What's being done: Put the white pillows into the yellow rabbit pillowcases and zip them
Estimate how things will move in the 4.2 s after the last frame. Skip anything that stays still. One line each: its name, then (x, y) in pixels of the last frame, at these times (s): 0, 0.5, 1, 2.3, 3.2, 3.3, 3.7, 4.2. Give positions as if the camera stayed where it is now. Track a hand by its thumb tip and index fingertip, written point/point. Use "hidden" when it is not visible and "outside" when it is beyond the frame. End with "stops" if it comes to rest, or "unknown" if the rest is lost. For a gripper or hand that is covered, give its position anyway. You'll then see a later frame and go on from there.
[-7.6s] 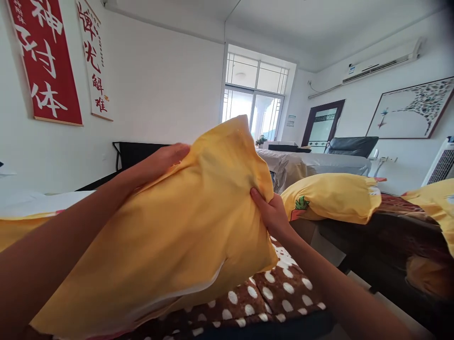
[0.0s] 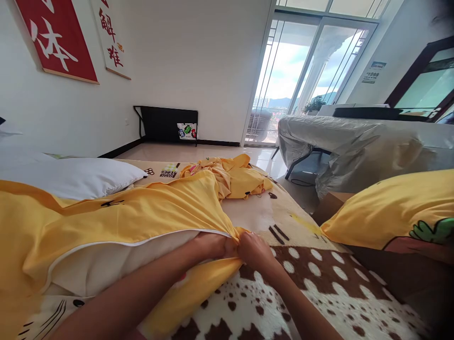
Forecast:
right hand: (241, 246)/(241, 247) (240, 243)/(235, 237) (241, 236)/(235, 231) (238, 236)/(234, 230) (241, 236)/(237, 236) (239, 235)/(236, 234) (240, 235)/(235, 235) (244, 238)/(235, 236)

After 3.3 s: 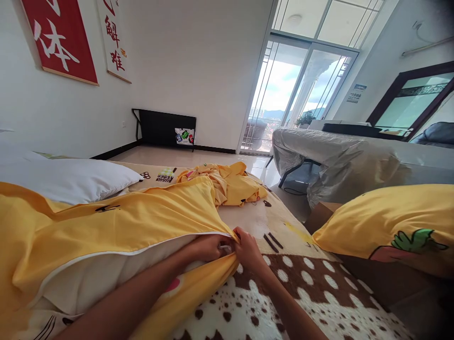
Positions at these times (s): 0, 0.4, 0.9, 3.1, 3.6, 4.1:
yellow rabbit pillowcase: (126, 229) (126, 228) (127, 230) (126, 223) (148, 255) (154, 266)
white pillow: (105, 274) (105, 274) (104, 276) hidden (26, 293) (47, 282)
right hand: (236, 243)/(232, 242) (236, 242)/(232, 242) (240, 246)/(232, 244) (241, 250)/(236, 246) (244, 235)/(239, 232) (254, 227)/(248, 224)

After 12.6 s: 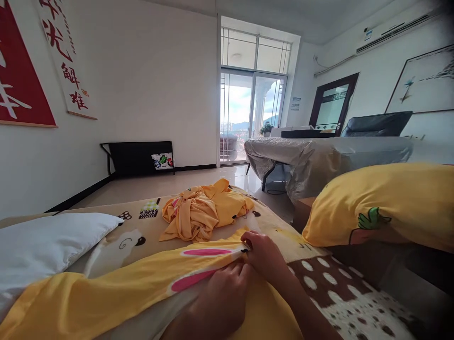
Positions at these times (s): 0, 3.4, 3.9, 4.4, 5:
white pillow: (152, 319) hidden hidden (130, 327) (130, 331)
right hand: (253, 251)/(242, 245) (250, 247)/(240, 234) (258, 254)/(246, 248) (251, 248)/(241, 236) (254, 251)/(240, 240)

